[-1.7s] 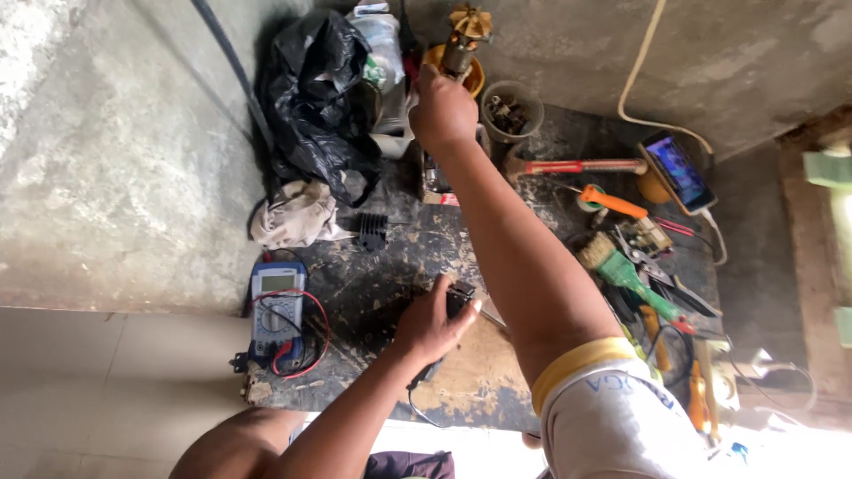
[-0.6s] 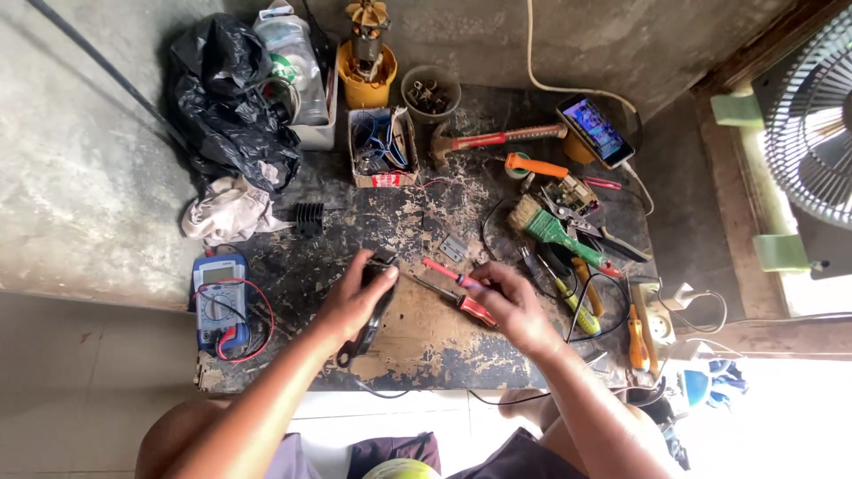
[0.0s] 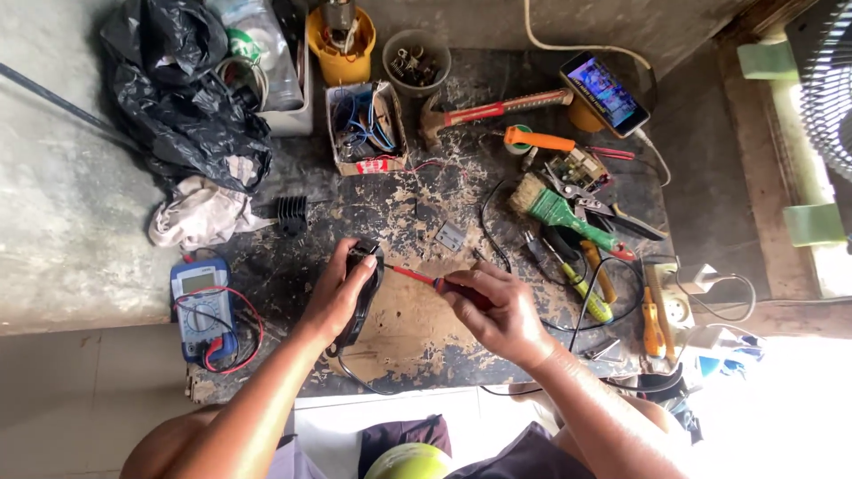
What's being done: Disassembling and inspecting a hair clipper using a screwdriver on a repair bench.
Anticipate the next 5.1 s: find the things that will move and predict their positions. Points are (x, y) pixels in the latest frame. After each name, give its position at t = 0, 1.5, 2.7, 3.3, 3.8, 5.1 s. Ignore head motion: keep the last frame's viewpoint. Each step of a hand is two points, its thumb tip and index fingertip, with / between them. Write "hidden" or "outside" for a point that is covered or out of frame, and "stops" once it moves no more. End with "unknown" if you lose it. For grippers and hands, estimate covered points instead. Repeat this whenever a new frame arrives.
red screwdriver with red insulated shaft: (439, 283) (430, 288) (441, 282) (437, 276) (432, 280) (420, 275)
left hand: (372, 260)/(372, 251) (374, 267)/(360, 251) (384, 267)/(366, 253) (386, 269)/(370, 254) (380, 267)/(372, 252) (387, 273)/(377, 257)
right hand: (443, 295)/(440, 282) (439, 292)/(432, 290) (443, 289)/(446, 283) (435, 284)/(442, 278) (431, 282)/(440, 281) (409, 285)/(407, 277)

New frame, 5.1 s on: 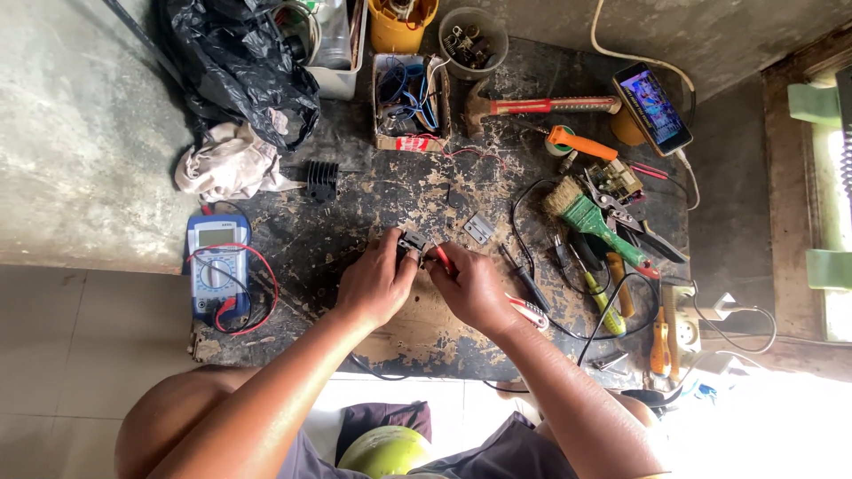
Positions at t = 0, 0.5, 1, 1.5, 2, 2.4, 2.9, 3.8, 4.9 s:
left hand: (418, 255)/(405, 238) (419, 256)/(410, 239) (427, 282)/(409, 230) (420, 260)/(395, 228) (425, 261)/(398, 229) (421, 264)/(398, 231) (421, 264)/(397, 231) (423, 264)/(401, 231) (417, 261)/(390, 229)
right hand: (434, 270)/(432, 262) (438, 273)/(435, 264) (431, 266)/(430, 265) (447, 277)/(439, 267) (443, 282)/(436, 272) (444, 280)/(437, 273) (443, 280)/(436, 274) (448, 271)/(449, 271) (447, 265)/(457, 261)

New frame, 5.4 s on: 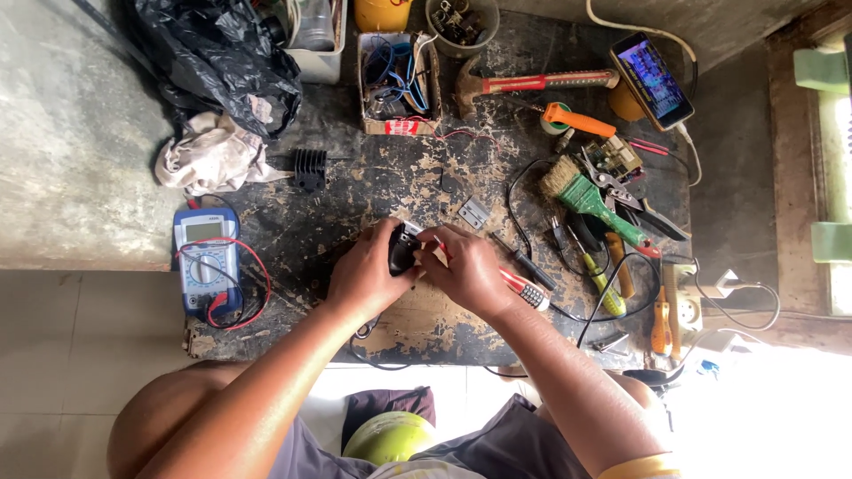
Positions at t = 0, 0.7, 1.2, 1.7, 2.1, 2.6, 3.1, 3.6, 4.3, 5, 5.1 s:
red screwdriver with red insulated shaft: (446, 253) (447, 250) (447, 250) (457, 260) (469, 268) (463, 263) (460, 266) (461, 266) (461, 270) (453, 269) (451, 268)
left hand: (418, 271)/(399, 225) (414, 278)/(404, 228) (415, 281)/(405, 228) (409, 276)/(409, 224) (420, 279)/(414, 219) (411, 271)/(409, 225) (404, 251)/(412, 228) (399, 261)/(406, 233) (399, 255)/(411, 231) (386, 234)/(407, 220) (386, 235)/(402, 221)
right hand: (423, 251)/(418, 234) (428, 255)/(424, 246) (426, 257)/(425, 248) (423, 266)/(428, 249) (421, 265)/(431, 259) (421, 260)/(429, 262) (418, 266)/(427, 268) (416, 269)/(426, 265) (417, 268)/(426, 259) (411, 269)/(424, 244) (408, 269)/(417, 250)

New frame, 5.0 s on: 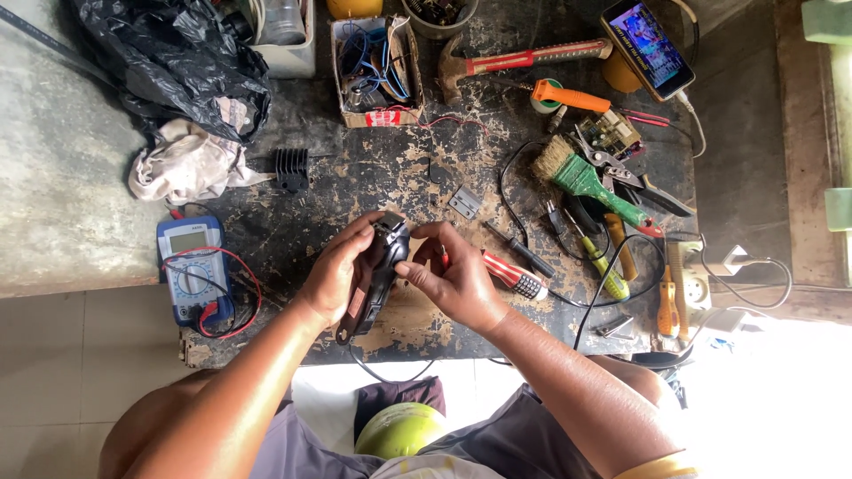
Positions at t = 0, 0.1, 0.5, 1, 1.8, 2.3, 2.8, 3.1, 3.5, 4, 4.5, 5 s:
black corded hair clipper: (377, 274) (376, 274) (381, 273) (379, 247) (395, 247) (381, 248) (360, 234) (366, 231) (382, 235) (373, 238) (363, 237) (377, 232)
red screwdriver with red insulated shaft: (443, 263) (441, 263) (441, 260) (440, 293) (430, 273) (427, 276) (423, 287) (425, 278) (438, 310) stops
left hand: (371, 232)/(393, 216) (370, 233)/(387, 217) (398, 239)/(407, 229) (372, 217)/(378, 190) (394, 246)/(401, 197) (355, 218)/(380, 191) (327, 200)/(342, 179) (370, 220)/(349, 182) (392, 242)/(360, 183) (391, 238)/(359, 193) (389, 228)/(337, 202) (356, 210)/(349, 197)
right hand: (400, 267)/(413, 239) (396, 267)/(406, 247) (399, 256)/(406, 242) (389, 270)/(399, 252) (382, 284)/(411, 265) (382, 286)/(406, 265) (381, 299)/(393, 262) (384, 284)/(396, 263) (389, 287)/(395, 278) (392, 275)/(391, 290) (387, 304)/(383, 262) (401, 296)/(378, 258)

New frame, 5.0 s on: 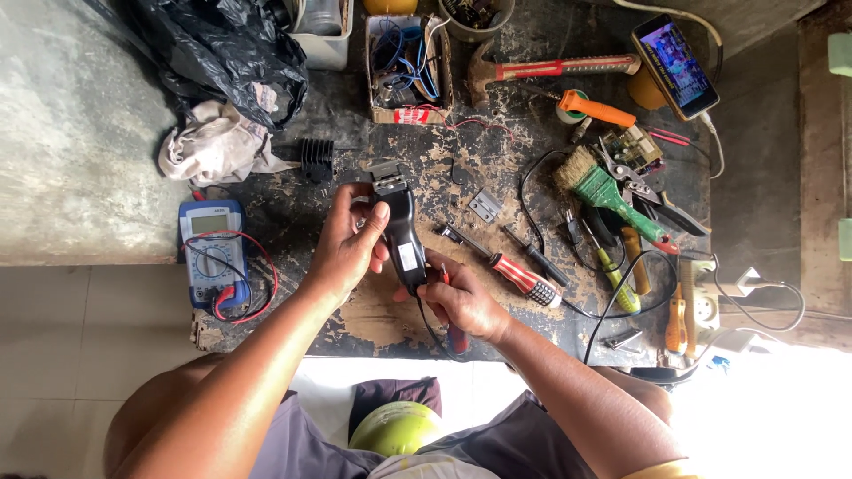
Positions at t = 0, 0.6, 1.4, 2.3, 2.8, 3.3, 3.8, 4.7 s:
black corded hair clipper: (401, 229) (391, 226) (394, 227) (392, 217) (370, 209) (373, 204) (394, 199) (418, 225)
red screwdriver with red insulated shaft: (453, 314) (450, 295) (446, 277) (447, 273) (444, 256) (435, 273) (445, 274) (436, 275)
left hand: (383, 205)/(375, 192) (403, 217)/(378, 191) (394, 210)/(383, 178) (382, 215)/(376, 173) (358, 207)/(373, 192) (365, 207)/(365, 173) (383, 216)/(380, 158) (398, 215)/(422, 193)
right hand: (420, 294)/(399, 254) (407, 307)/(412, 250) (402, 282)/(404, 229) (423, 268)/(417, 228) (428, 259)/(431, 250) (412, 262)/(403, 260) (407, 270)/(407, 254) (393, 280)/(410, 260)

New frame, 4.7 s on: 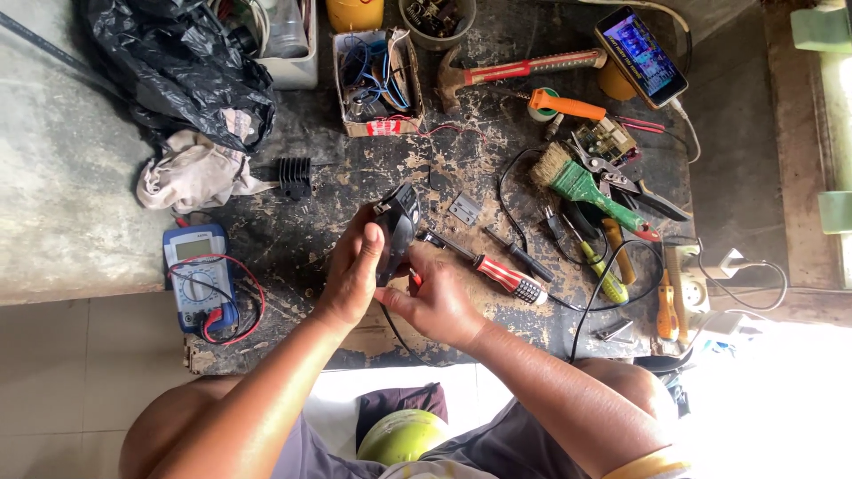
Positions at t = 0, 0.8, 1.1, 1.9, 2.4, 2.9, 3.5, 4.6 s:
black corded hair clipper: (394, 233) (389, 245) (388, 244) (390, 259) (396, 261) (395, 264) (380, 255) (385, 251)
red screwdriver with red insulated shaft: (417, 281) (411, 286) (410, 287) (413, 286) (412, 294) (425, 312) stops
left hand: (371, 224)/(396, 202) (362, 235)/(395, 225) (364, 233)/(391, 224) (388, 232)/(393, 213) (389, 232)/(391, 221) (383, 227)/(385, 217) (350, 212)/(364, 194) (392, 232)/(366, 189)
right hand: (374, 289)/(390, 268) (369, 300)/(391, 282) (375, 299)/(390, 284) (390, 297)/(394, 295) (372, 306)/(379, 297) (400, 301)/(400, 300) (398, 281)/(384, 254) (406, 275)/(391, 244)

